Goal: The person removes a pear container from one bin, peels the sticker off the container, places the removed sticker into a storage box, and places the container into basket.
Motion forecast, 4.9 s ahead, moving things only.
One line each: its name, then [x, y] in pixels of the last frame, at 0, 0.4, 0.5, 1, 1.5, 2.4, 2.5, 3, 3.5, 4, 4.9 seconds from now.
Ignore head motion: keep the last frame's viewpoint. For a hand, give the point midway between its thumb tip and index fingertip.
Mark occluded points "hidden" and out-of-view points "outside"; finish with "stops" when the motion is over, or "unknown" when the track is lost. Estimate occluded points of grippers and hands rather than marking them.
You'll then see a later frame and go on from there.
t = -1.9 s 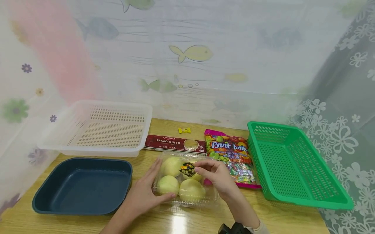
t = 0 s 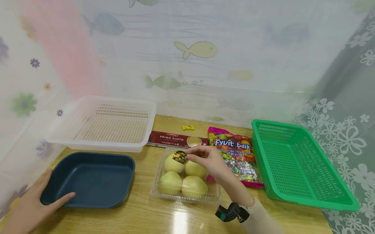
black and yellow sticker: [180, 157] [174, 154] [172, 152] [155, 152] [128, 158] [103, 174] [103, 175] [103, 176] [102, 170] [107, 172] [117, 177]
right hand: [185, 155] [179, 150] [177, 148] [159, 148] [132, 154] [107, 169] [107, 169] [107, 172] [103, 173] [102, 174] [110, 169]

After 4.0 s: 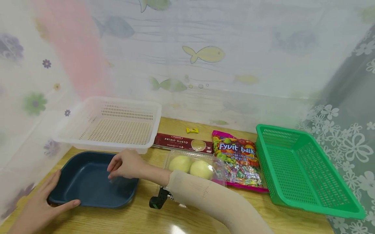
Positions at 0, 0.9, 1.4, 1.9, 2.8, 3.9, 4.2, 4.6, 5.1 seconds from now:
black and yellow sticker: [113, 173] [123, 178] stops
clear plastic container of pears: [191, 172] [191, 172] [191, 172] [191, 172] [191, 172] [191, 172] [191, 172] [191, 172] [197, 181]
left hand: [66, 182] [66, 182] [64, 179] [84, 176] [124, 171] [159, 177] [162, 180] [169, 186] [170, 181]
right hand: [108, 174] [116, 170] [127, 168] [142, 164] [187, 163] [225, 175] [223, 179] [219, 184] [216, 186]

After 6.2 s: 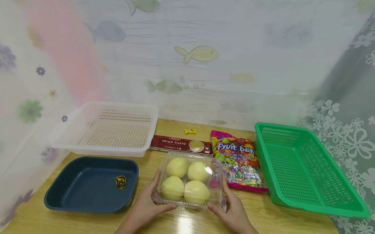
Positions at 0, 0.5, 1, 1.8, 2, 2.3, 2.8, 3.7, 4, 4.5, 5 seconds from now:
clear plastic container of pears: [187, 181] [188, 181] [188, 181] [188, 176] [189, 173] [189, 167] [187, 159] [173, 143] [166, 139] [158, 134] [149, 131]
left hand: [166, 185] [167, 185] [166, 185] [164, 180] [164, 177] [164, 172] [161, 162] [146, 148] [140, 143] [132, 138] [124, 134]
right hand: [214, 188] [216, 189] [216, 188] [218, 185] [219, 182] [219, 176] [218, 167] [202, 152] [195, 147] [185, 141] [175, 136]

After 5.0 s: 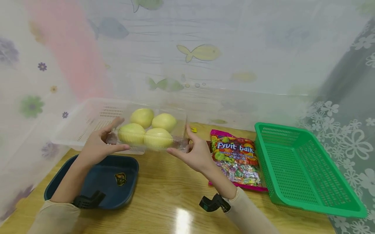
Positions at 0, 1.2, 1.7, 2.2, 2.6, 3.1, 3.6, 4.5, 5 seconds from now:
clear plastic container of pears: [150, 129] [134, 119] [129, 116] [125, 115] [122, 117] [116, 120] [117, 120] [116, 125] [116, 127]
left hand: [124, 131] [107, 121] [104, 118] [100, 116] [97, 118] [92, 121] [93, 121] [95, 126] [95, 128]
right hand: [176, 134] [158, 121] [154, 120] [148, 117] [144, 119] [137, 121] [136, 122] [132, 128] [131, 130]

